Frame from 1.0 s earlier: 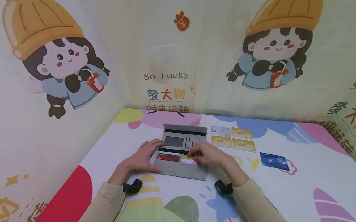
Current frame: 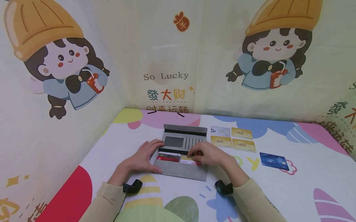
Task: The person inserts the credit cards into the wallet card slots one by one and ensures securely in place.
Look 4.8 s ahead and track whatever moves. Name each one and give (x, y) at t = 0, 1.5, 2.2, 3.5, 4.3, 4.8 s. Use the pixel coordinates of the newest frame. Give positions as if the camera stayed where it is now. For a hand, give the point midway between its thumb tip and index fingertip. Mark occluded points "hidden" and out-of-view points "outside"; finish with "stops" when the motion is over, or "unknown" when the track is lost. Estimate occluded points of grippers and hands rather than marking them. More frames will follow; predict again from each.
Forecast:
right hand: (190, 159) (199, 150) (215, 149) (255, 152) (266, 157) (267, 161)

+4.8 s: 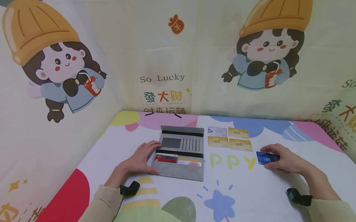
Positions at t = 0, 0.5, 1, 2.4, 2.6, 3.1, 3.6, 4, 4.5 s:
blue VIP card: (271, 160) (270, 160) (271, 160) (261, 159) (256, 157) (244, 153) (235, 151) (228, 149) (220, 147)
right hand: (264, 160) (265, 162) (263, 160) (255, 156) (251, 153) (240, 150) (231, 147) (224, 145) (215, 143)

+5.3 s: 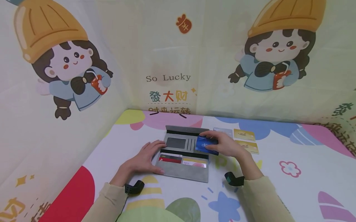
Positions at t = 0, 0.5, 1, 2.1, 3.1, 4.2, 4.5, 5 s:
blue VIP card: (207, 146) (200, 145) (197, 148) (196, 152) stops
right hand: (203, 142) (195, 142) (193, 145) (191, 149) (193, 151) stops

